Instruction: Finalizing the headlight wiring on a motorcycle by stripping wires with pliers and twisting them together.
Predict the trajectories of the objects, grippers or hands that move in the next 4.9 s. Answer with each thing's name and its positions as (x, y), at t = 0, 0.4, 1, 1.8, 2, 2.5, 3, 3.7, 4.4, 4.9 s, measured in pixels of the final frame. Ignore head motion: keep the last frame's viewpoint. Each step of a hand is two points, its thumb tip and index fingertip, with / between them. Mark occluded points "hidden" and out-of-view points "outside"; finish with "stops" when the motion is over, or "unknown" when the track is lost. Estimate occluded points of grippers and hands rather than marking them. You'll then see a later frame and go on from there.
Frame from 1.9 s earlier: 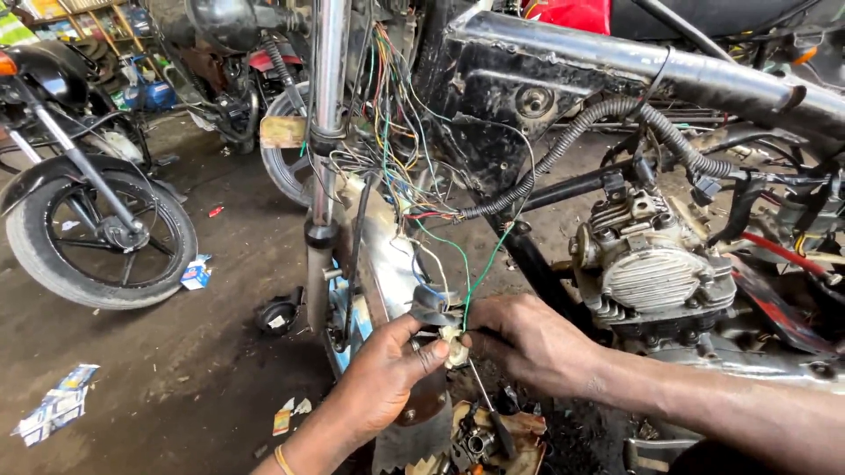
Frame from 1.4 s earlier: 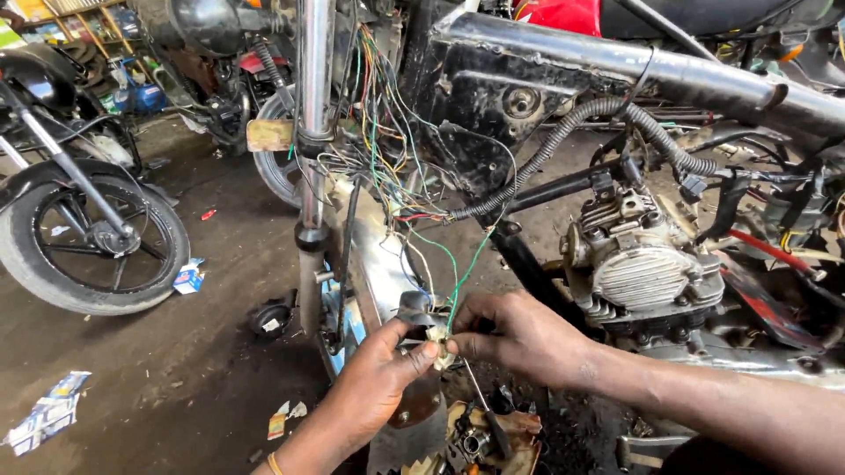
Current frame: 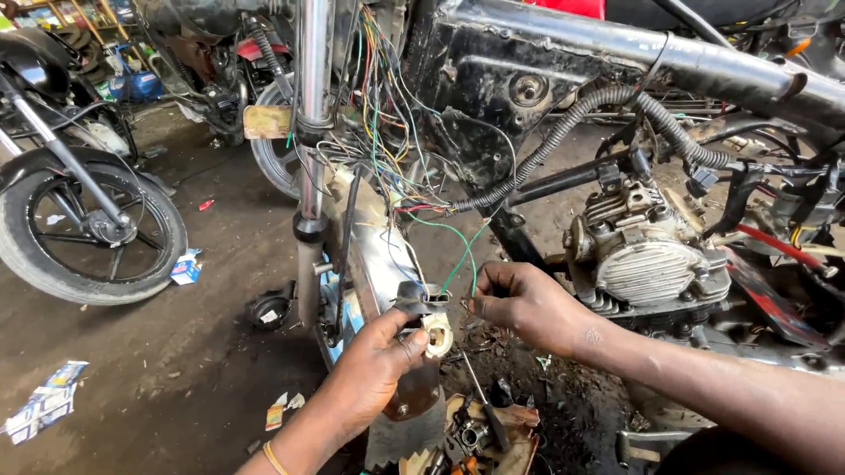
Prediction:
white bulb socket with black rubber cap and wire leads: (432, 323) (434, 315) (443, 303) (444, 296) (444, 292) stops
clear glass headlight bulb: hidden hidden hidden hidden hidden (492, 337) (491, 295) (472, 307) (473, 314) (474, 303)
green harness wire: (469, 252) (444, 267) (438, 260) (448, 343) (436, 347) (418, 345) (422, 345) (419, 348) (421, 351) (438, 349)
left hand: (426, 332)/(438, 322) (422, 325)/(439, 310) (430, 311)/(452, 294) (431, 305)/(455, 288) (429, 304)/(446, 283) (434, 303)/(446, 283) (437, 304)/(445, 284) (438, 311)/(434, 282) (444, 319)/(443, 293) (436, 310)/(441, 290)
right hand: (468, 305)/(486, 313) (466, 334)/(478, 338) (458, 342)/(460, 344) (449, 363)/(480, 371) (453, 338)/(463, 365) (487, 378)/(472, 331) (489, 329)/(480, 277) (477, 339)/(466, 290) (466, 349)/(470, 309) (486, 324)/(472, 296)

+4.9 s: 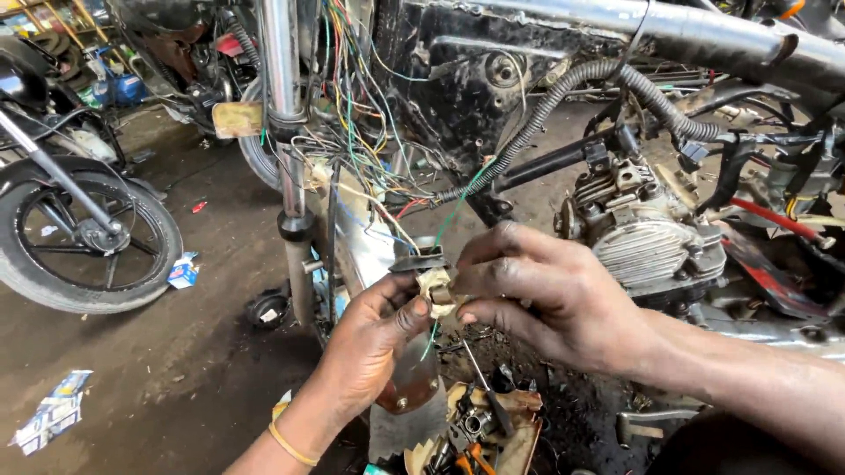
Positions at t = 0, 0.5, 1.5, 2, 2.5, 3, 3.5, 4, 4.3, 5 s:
white bulb socket with black rubber cap and wire leads: (430, 281) (426, 280) (428, 287) (433, 285) (433, 289) (420, 281) (408, 295) (451, 277) (460, 285) (451, 286)
clear glass headlight bulb: (457, 296) (460, 290) (458, 311) (462, 314) (463, 312) (462, 309) (456, 320) hidden hidden hidden
green harness wire: (430, 342) (419, 335) (398, 353) (429, 355) (435, 360) (379, 245) stops
left hand: (424, 303)/(430, 281) (423, 301)/(429, 271) (434, 320)/(425, 282) (432, 314)/(438, 283) (442, 325)/(438, 289) (438, 316)/(440, 279) (433, 327)/(422, 278) (446, 323)/(441, 286) (452, 322)/(441, 297) (449, 319)/(431, 301)
right hand: (470, 317)/(455, 289) (467, 311)/(467, 274) (455, 340)/(472, 307) (450, 339)/(474, 307) (456, 333)/(474, 300) (452, 335)/(481, 305) (454, 343)/(466, 307) (482, 288)/(469, 297) (471, 297)/(448, 297) (462, 311)/(455, 324)

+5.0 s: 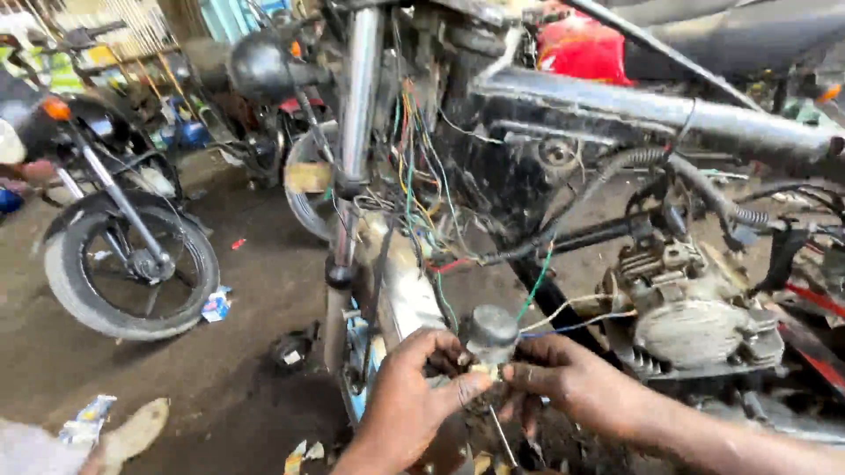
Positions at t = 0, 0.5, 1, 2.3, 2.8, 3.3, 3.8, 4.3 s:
white bulb socket with black rubber cap and wire leads: (490, 343) (497, 341) (510, 425) (534, 414) (548, 416) (548, 415) (547, 419) (532, 405)
clear glass headlight bulb: hidden (523, 342) (545, 428) (570, 422) (581, 423) (582, 427) (580, 431) (567, 418)
left hand: (488, 377)/(470, 356) (476, 383)/(464, 361) (492, 366)/(487, 333) (476, 345)/(484, 339) (484, 354)/(494, 319) (476, 342)/(471, 347) (482, 343)/(481, 354) (467, 338)/(470, 340)
right hand: (500, 370)/(491, 383) (534, 312)/(541, 323) (501, 363)/(508, 354) (506, 363)/(525, 370) (512, 340)/(532, 350) (512, 344)/(526, 353) (510, 345)/(534, 355) (505, 347)/(513, 352)

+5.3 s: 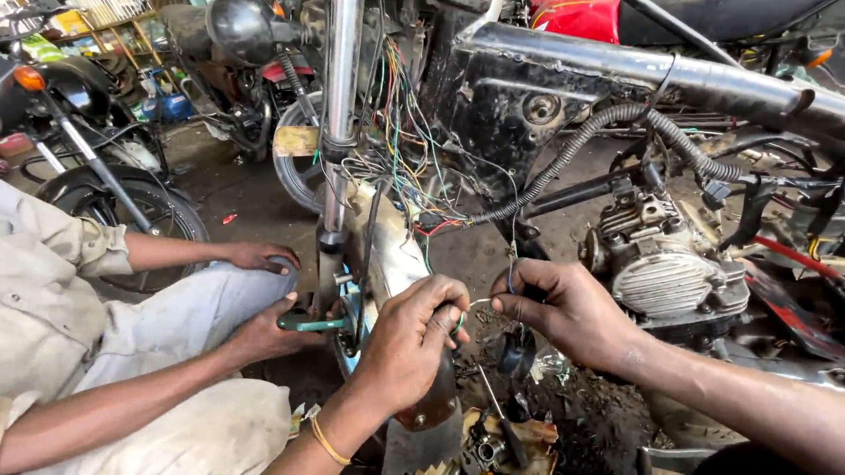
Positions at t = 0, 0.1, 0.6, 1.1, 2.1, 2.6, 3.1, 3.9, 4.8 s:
white bulb socket with black rubber cap and wire leads: (518, 356) (510, 357) (505, 364) (509, 362) (511, 379) (511, 379) (514, 387) (506, 376) (505, 373)
clear glass headlight bulb: (551, 365) (543, 367) (539, 377) (543, 379) (546, 390) (545, 386) (547, 387) (538, 386) (537, 390)
green harness wire: (429, 261) (425, 262) (413, 270) (409, 268) (432, 270) (434, 271) (436, 274) (448, 269) (450, 273)
left hand: (451, 307)/(464, 314) (451, 306)/(465, 314) (451, 316)/(467, 326) (467, 322)/(476, 306) (466, 323)/(466, 314) (461, 317)/(468, 313) (468, 331)/(481, 327) (476, 313)/(474, 301) (461, 315)/(458, 326)
right hand: (492, 305)/(504, 313) (492, 308)/(501, 316) (502, 296)/(509, 305) (502, 300)/(505, 307) (497, 312)/(498, 325) (492, 318)/(485, 323) (488, 321)/(481, 327) (491, 317)/(494, 321) (490, 315)/(498, 324)

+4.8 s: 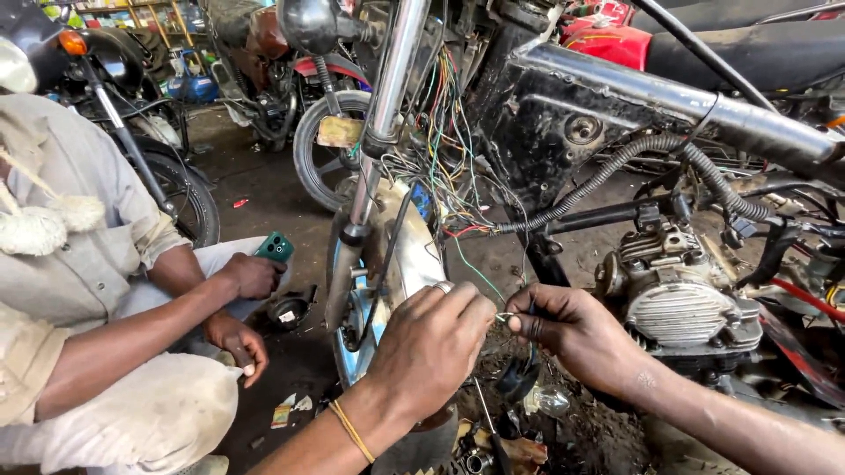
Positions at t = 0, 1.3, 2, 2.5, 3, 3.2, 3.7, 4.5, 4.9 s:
left hand: (484, 317)/(480, 327) (483, 327)/(487, 329) (496, 324)/(497, 326) (490, 319)/(487, 325) (485, 329)/(512, 326) (512, 337)/(510, 340) (499, 323)/(505, 311) (497, 327)/(479, 337) (496, 321)/(489, 345)
right hand: (507, 323)/(514, 332) (504, 329)/(513, 338) (505, 326)/(511, 333) (505, 325)/(504, 333) (504, 329)/(512, 340) (511, 331)/(509, 335) (505, 328)/(509, 334) stops

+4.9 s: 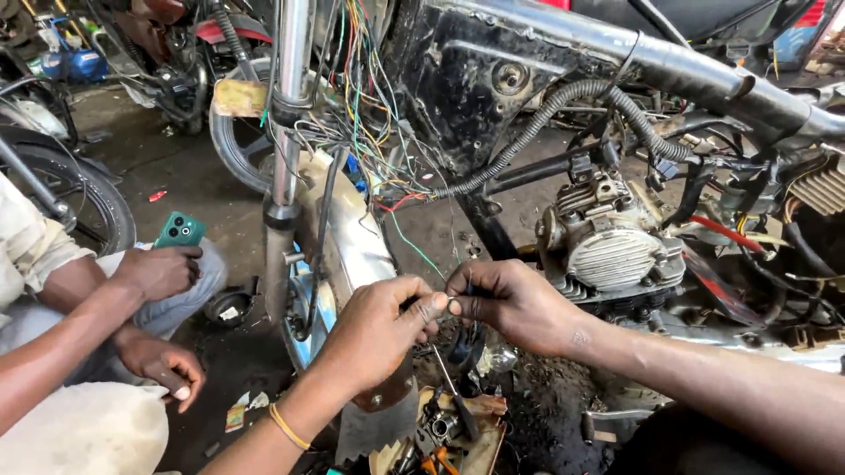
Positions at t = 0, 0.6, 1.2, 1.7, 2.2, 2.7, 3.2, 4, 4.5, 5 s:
left hand: (440, 294)/(436, 320) (454, 307)/(435, 311) (441, 310)/(442, 313) (441, 297)/(424, 316) (441, 312)/(424, 318) (427, 317)/(438, 317) (441, 315)/(441, 309) (426, 304)/(416, 307) (443, 312)/(442, 310) (447, 317)/(433, 312)

